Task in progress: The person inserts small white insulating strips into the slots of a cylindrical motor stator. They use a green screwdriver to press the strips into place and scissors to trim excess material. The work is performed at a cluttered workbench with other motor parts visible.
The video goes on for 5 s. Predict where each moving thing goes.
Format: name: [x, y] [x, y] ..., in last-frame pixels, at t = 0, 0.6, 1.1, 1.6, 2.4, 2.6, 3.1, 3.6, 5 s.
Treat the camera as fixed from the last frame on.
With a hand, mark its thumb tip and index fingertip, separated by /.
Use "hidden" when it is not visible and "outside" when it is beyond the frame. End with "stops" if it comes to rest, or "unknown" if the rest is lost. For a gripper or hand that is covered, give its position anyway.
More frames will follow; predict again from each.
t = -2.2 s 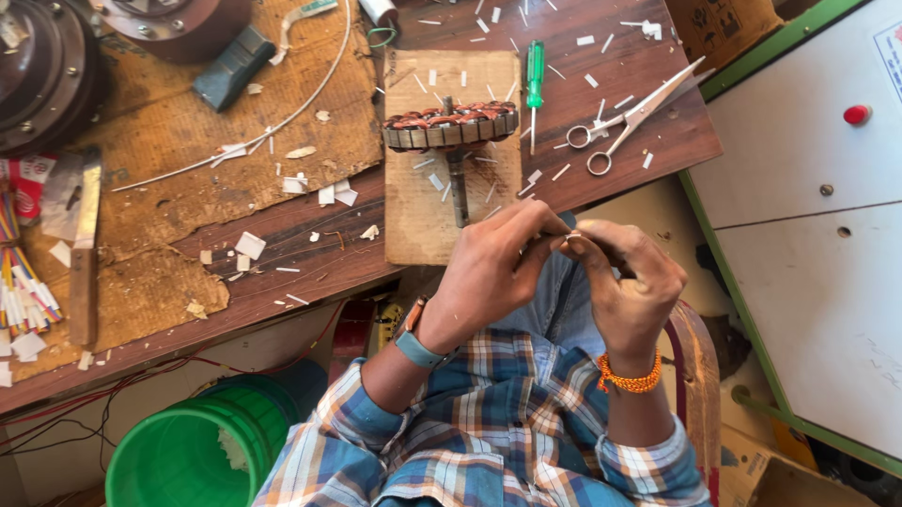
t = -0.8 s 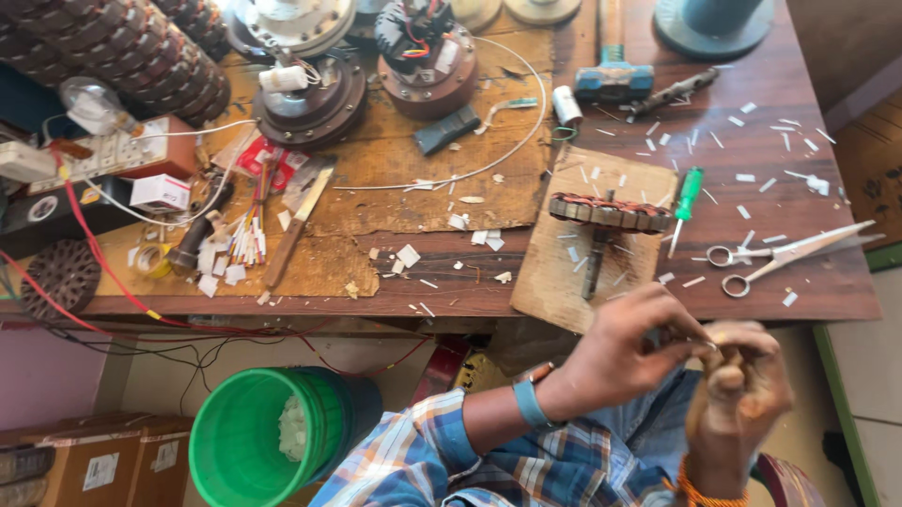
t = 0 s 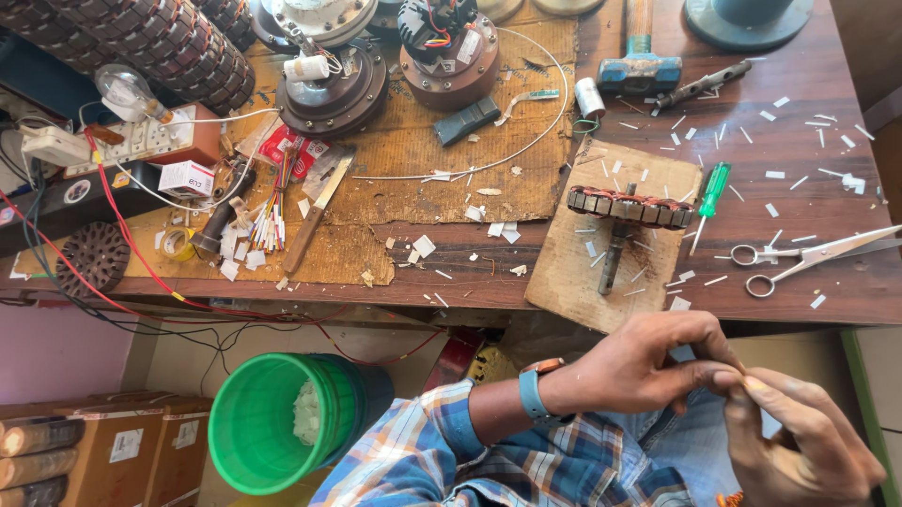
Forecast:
copper-wound motor stator with shaft: [629, 208] [629, 208] [629, 208] [629, 208] [629, 208] [632, 212] [650, 245] [626, 249] [629, 236]
small white insulating strip: [743, 376] [743, 383] [718, 384] [700, 437] [681, 381] [722, 350] [690, 253] [667, 249] [672, 242]
left hand: [726, 378]/[721, 374] [717, 391]/[714, 379] [697, 390]/[695, 372] [686, 450]/[702, 424] [623, 330]/[663, 298] [631, 233]/[677, 172] [643, 275]/[658, 167] [615, 268]/[640, 217] [640, 249]/[662, 209]
right hand: [735, 386]/[755, 381] [752, 385]/[750, 389] [715, 369]/[729, 375] [712, 431]/[710, 424] [688, 385]/[694, 382] [722, 347]/[747, 351] [699, 255]/[716, 252] [677, 253]/[688, 248] [683, 240]/[692, 233]

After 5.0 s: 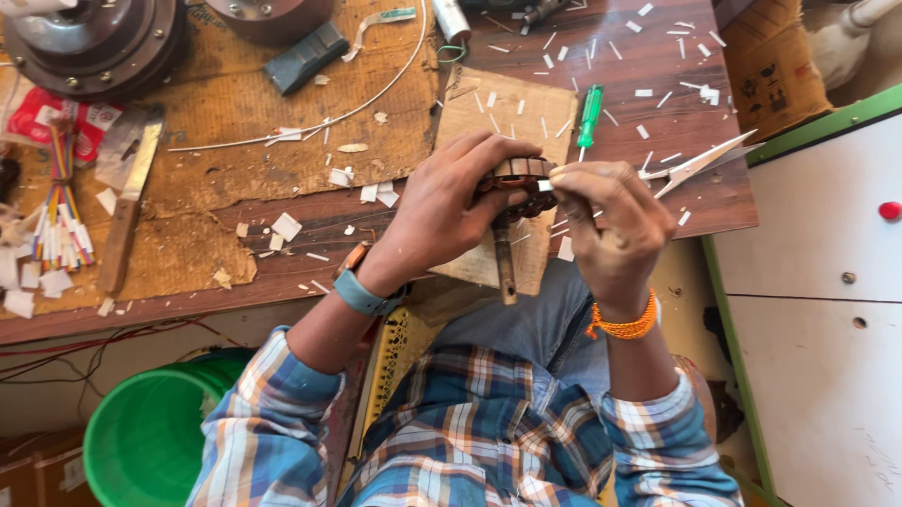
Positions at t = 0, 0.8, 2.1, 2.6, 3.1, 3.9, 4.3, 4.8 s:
copper-wound motor stator with shaft: [503, 184] [495, 189] [507, 190] [505, 208] [472, 185] [467, 191] [492, 187] [492, 188]
small white insulating strip: [545, 184] [535, 185] [540, 194] [601, 133] [492, 95] [480, 97] [538, 176] [539, 188]
left hand: [516, 195]/[532, 150] [522, 200]/[536, 158] [528, 205]/[527, 165] [523, 221]/[542, 180] [460, 205]/[467, 180] [473, 221]/[444, 138] [503, 205]/[509, 148] [505, 206]/[509, 149]
right hand: [556, 180]/[563, 173] [544, 188]/[550, 177] [563, 213]/[550, 194] [604, 134]/[618, 133] [500, 90]/[512, 89] [486, 93]/[498, 87] [546, 177]/[565, 170] [547, 182]/[556, 184]

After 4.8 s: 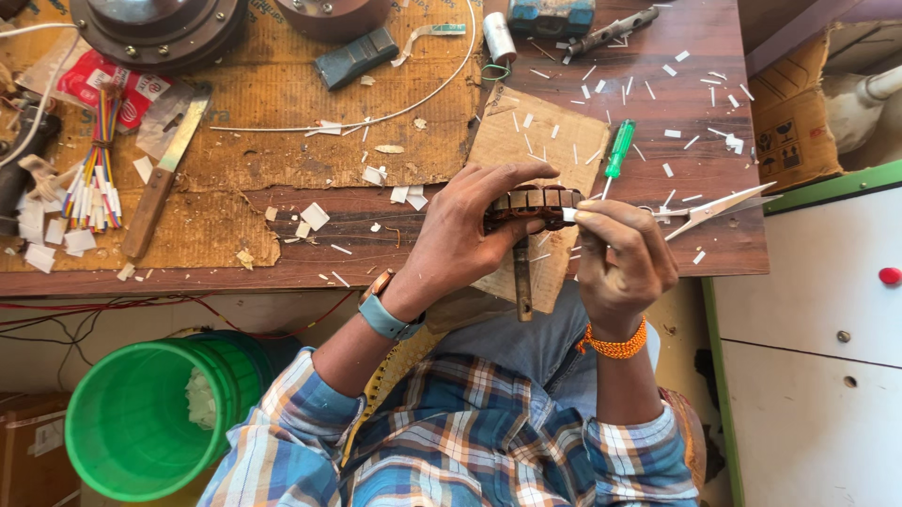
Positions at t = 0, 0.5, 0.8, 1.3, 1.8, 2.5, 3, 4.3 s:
copper-wound motor stator with shaft: [527, 208] [529, 210] [530, 208] [540, 212] [546, 207] [541, 191] [532, 192] [522, 175]
small white insulating strip: [569, 214] [559, 214] [563, 211] [562, 221] [572, 213] [561, 197] [548, 195] [534, 327]
left hand: [533, 227]/[547, 174] [535, 227]/[556, 177] [547, 231]/[547, 159] [545, 230]/[556, 187] [561, 225]/[563, 183] [555, 207]/[563, 174] [540, 209]/[556, 161] [528, 320]/[534, 293]
right hand: [577, 209]/[587, 212] [568, 216]/[572, 207] [574, 214]/[580, 200] [570, 235]/[578, 222] [580, 225]/[578, 214] [592, 227]/[565, 195] [573, 227]/[557, 196] [544, 325]/[549, 320]

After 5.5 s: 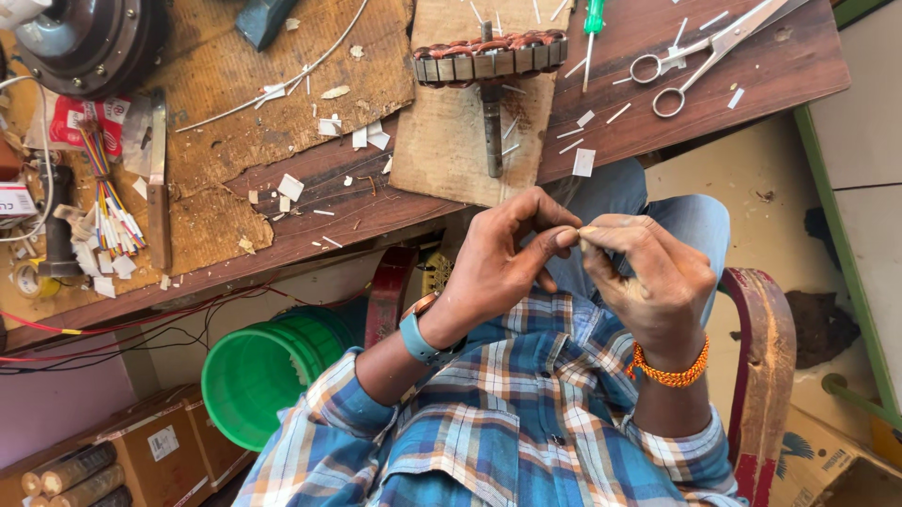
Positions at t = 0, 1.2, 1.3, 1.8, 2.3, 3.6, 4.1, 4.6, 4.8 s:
small white insulating strip: [579, 234] [599, 211] [587, 210] [552, 232] [550, 221] hidden hidden [556, 259] [564, 261]
left hand: [571, 234]/[576, 227] [589, 222]/[594, 202] [562, 215]/[575, 199] [545, 236]/[548, 226] [540, 226]/[536, 217] [558, 273]/[560, 266] [585, 274]/[593, 248] [555, 260]/[549, 249] [544, 263]/[569, 245]
right hand: [581, 234]/[599, 230] [607, 210]/[623, 188] [592, 205]/[599, 195] [556, 235]/[568, 232] [558, 226]/[565, 209] [601, 192]/[584, 224] [675, 236]/[613, 173] [560, 282]/[565, 253] [563, 272]/[571, 258]

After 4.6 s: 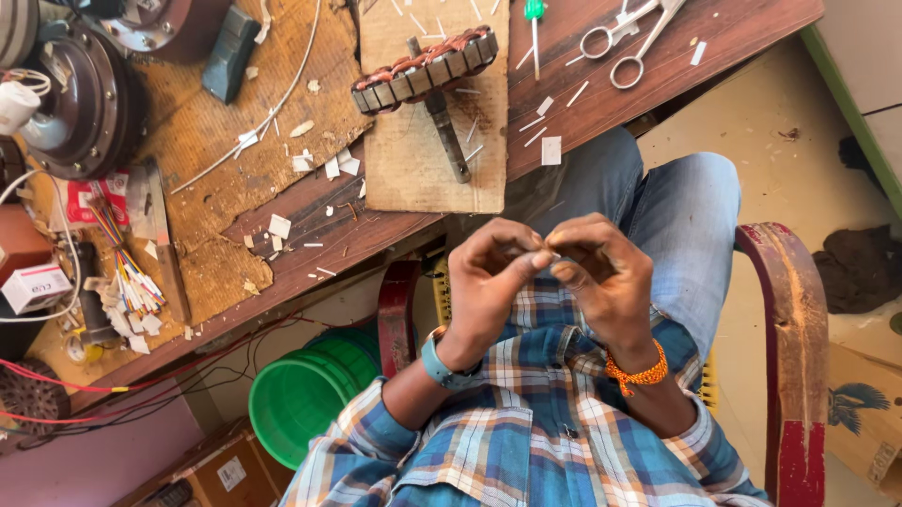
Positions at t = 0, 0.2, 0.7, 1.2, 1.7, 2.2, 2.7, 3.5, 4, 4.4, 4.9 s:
copper-wound motor stator with shaft: [424, 72] [424, 72] [424, 72] [424, 72] [424, 72] [415, 60] [421, 102] [425, 113] [425, 111] [421, 112] [437, 101]
small white insulating strip: [547, 251] [555, 251] [585, 279] [574, 275] [654, 210] [761, 226] [721, 185] [476, 90] [457, 93] [448, 96] [460, 95]
left hand: [546, 251]/[538, 241] [534, 257]/[552, 236] [578, 291]/[584, 271] [570, 293]/[555, 286] [505, 160]/[495, 125] [460, 73]/outside [447, 106]/[397, 7] [460, 127]/[427, 43] [463, 117]/[446, 57] [448, 120]/[419, 21] [468, 110]/[460, 61]
right hand: [554, 273]/[555, 242] [560, 261]/[566, 245] [596, 272]/[592, 266] [582, 267]/[584, 265] [656, 205]/[653, 191] [765, 214]/[763, 212] [718, 184]/[733, 186] [488, 90]/[483, 86] [476, 91]/[464, 73] [464, 97]/[448, 73] [488, 113]/[468, 94]

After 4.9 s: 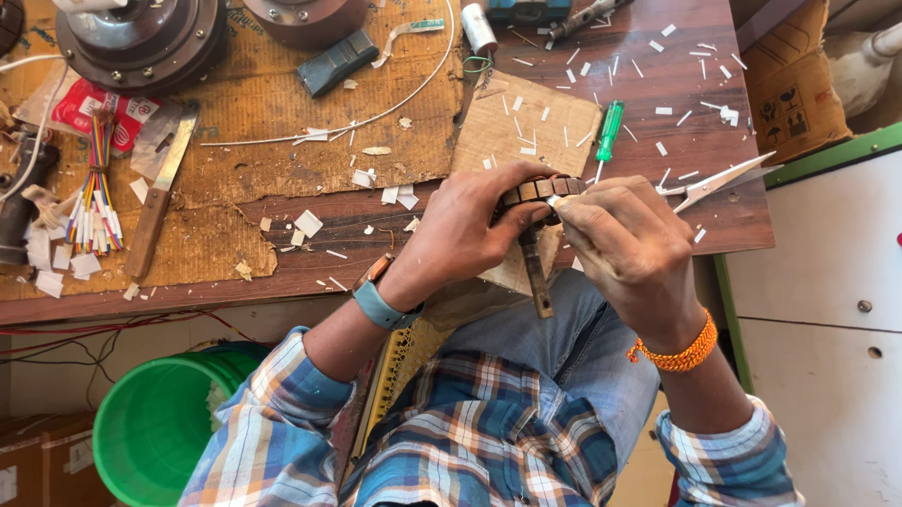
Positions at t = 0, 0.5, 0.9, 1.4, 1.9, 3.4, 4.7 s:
copper-wound motor stator with shaft: [531, 196] [528, 199] [534, 203] [535, 195] [532, 192] [535, 188] [514, 219]
small white insulating strip: [552, 200] [560, 200] [566, 204] [569, 195] [562, 193] [562, 183] [512, 227]
left hand: [545, 211]/[553, 174] [552, 210]/[558, 171] [562, 216]/[566, 175] [553, 209]/[560, 165] [554, 208]/[560, 165] [548, 195]/[555, 160] [494, 239]/[526, 193]
right hand: [564, 222]/[566, 204] [578, 218]/[571, 203] [589, 223]/[574, 204] [577, 218]/[569, 197] [594, 225]/[569, 194] [578, 218]/[568, 181] [538, 242]/[544, 189]

